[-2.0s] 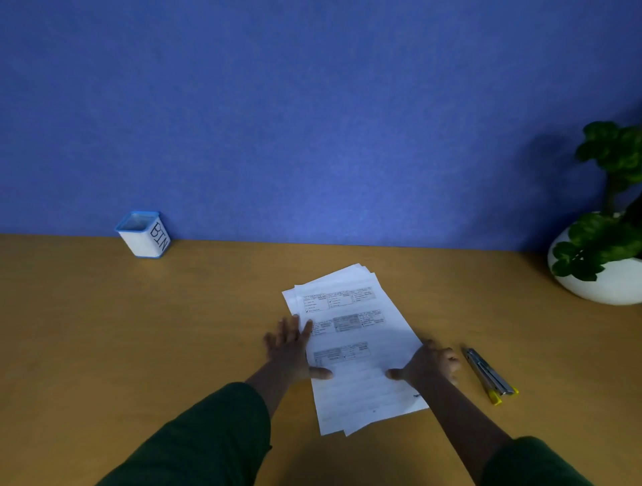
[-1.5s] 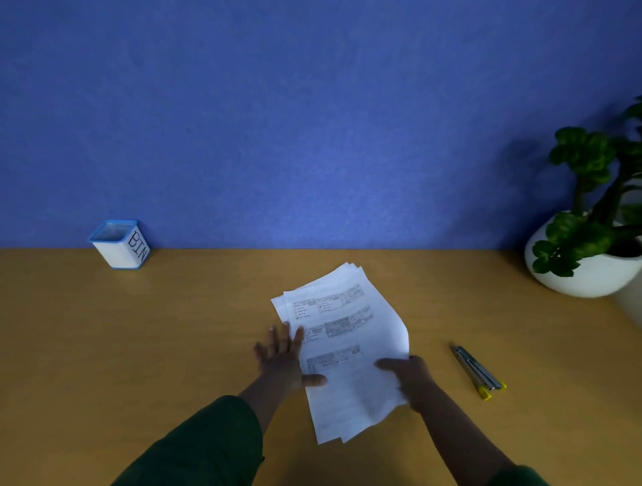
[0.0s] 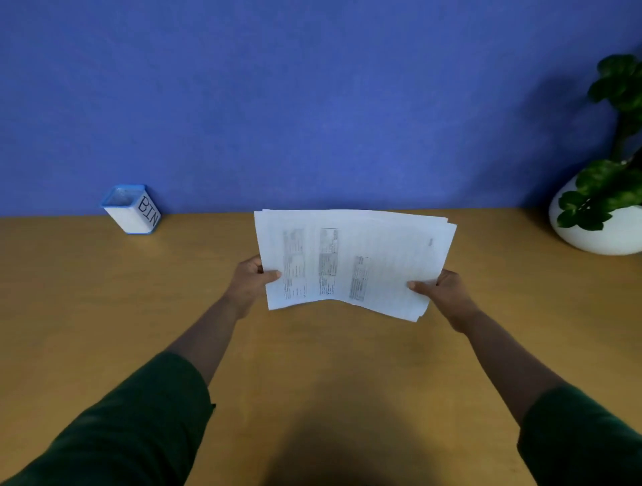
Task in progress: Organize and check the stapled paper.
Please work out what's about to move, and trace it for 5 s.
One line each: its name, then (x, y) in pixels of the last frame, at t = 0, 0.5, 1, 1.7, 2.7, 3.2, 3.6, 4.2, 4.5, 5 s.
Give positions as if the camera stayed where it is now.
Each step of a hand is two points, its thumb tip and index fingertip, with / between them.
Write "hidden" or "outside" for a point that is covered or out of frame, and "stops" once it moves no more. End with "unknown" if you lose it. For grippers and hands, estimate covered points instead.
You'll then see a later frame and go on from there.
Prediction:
stack of printed white paper: (353, 261) (352, 264) (349, 253) (363, 225) (349, 241) (355, 264) (352, 258) (368, 265) (364, 260) (361, 261)
left hand: (280, 273)/(284, 260) (285, 277)/(288, 261) (299, 282)/(298, 273) (303, 261)/(303, 251) (306, 277)/(310, 266) (310, 267)/(306, 264) (320, 290)/(327, 276) (299, 269)/(306, 259) (296, 285)/(301, 269) (295, 289)/(299, 274)
right hand: (407, 284)/(409, 272) (408, 283)/(414, 267) (375, 287)/(409, 292) (387, 262)/(386, 253) (376, 296)/(373, 290) (369, 319)/(368, 316) (346, 320)/(345, 320) (419, 289)/(421, 279) (417, 285)/(419, 269) (406, 285)/(414, 271)

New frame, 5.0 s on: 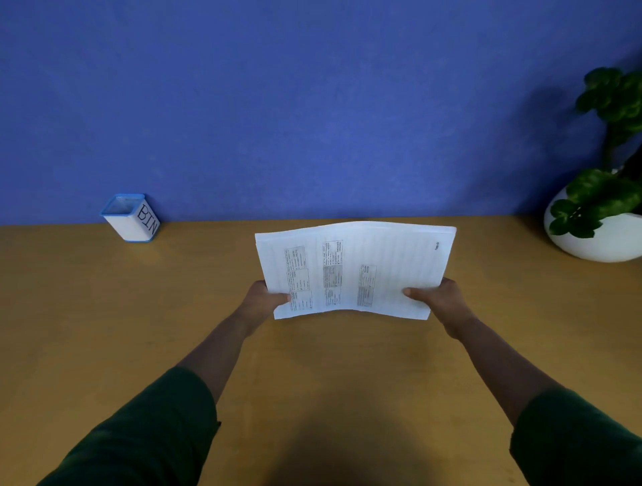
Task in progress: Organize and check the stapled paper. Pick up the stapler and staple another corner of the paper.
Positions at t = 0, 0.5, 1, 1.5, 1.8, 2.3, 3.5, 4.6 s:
stack of printed white paper: (356, 269) (360, 275) (369, 287) (369, 291) (364, 291) (337, 280) (371, 343) (353, 339)
yellow and metal stapler: (487, 336) (487, 336) (487, 336) (487, 336) (487, 336) (487, 336) (495, 272) (453, 273)
left hand: (292, 297)/(295, 281) (288, 301)/(289, 293) (296, 305)/(294, 307) (309, 287)/(308, 281) (301, 282)/(304, 276) (299, 228)/(310, 225) (386, 273)/(390, 275) (380, 272)/(386, 272)
right hand: (402, 292)/(409, 278) (405, 295)/(412, 290) (408, 314)/(414, 316) (398, 327)/(408, 330) (388, 333)/(397, 332) (418, 336)/(435, 326) (480, 268)/(493, 252) (421, 271)/(423, 275)

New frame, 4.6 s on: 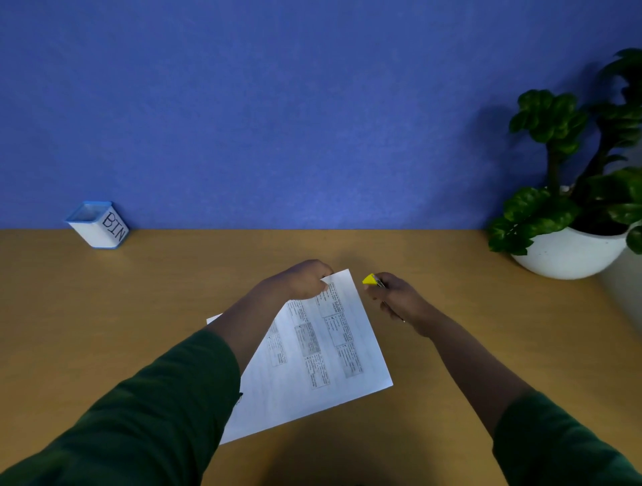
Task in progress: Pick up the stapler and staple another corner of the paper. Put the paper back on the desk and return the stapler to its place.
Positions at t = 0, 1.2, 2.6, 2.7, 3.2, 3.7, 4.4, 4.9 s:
stack of printed white paper: (296, 351) (303, 344) (346, 321) (357, 315) (360, 305) (384, 288) (381, 281) (383, 281)
yellow and metal stapler: (380, 288) (367, 287) (483, 353) (483, 353) (483, 353) (483, 353) hidden hidden
left hand: (327, 285)/(335, 284) (333, 279)/(337, 281) (328, 254)/(334, 254) (323, 253)/(330, 251) (313, 254)/(316, 251) (313, 271)/(315, 269) (299, 278)/(304, 273) (295, 277)/(300, 277)
right hand: (362, 285)/(365, 288) (349, 286)/(360, 295) (439, 304)/(426, 310) (420, 310)/(398, 318) (410, 348)/(405, 348) (427, 326)/(433, 321) (427, 308)/(431, 308) (438, 303)/(457, 292)

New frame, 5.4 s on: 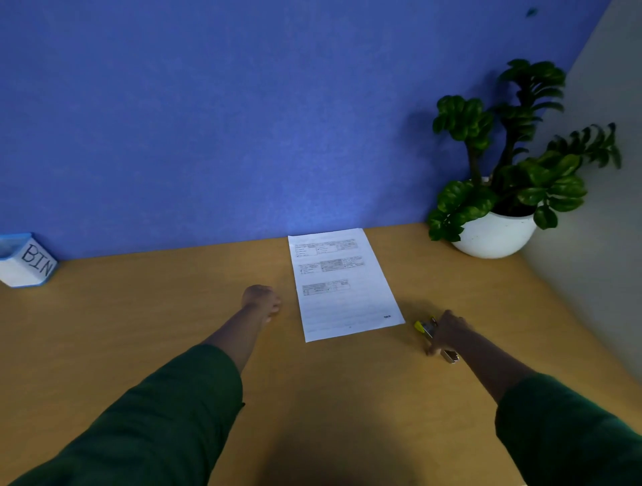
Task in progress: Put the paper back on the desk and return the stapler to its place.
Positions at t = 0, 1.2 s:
yellow and metal stapler: (434, 338) (418, 268)
left hand: (273, 293)/(278, 293) (250, 294)/(255, 296)
right hand: (427, 358)/(449, 324) (412, 283)/(430, 273)

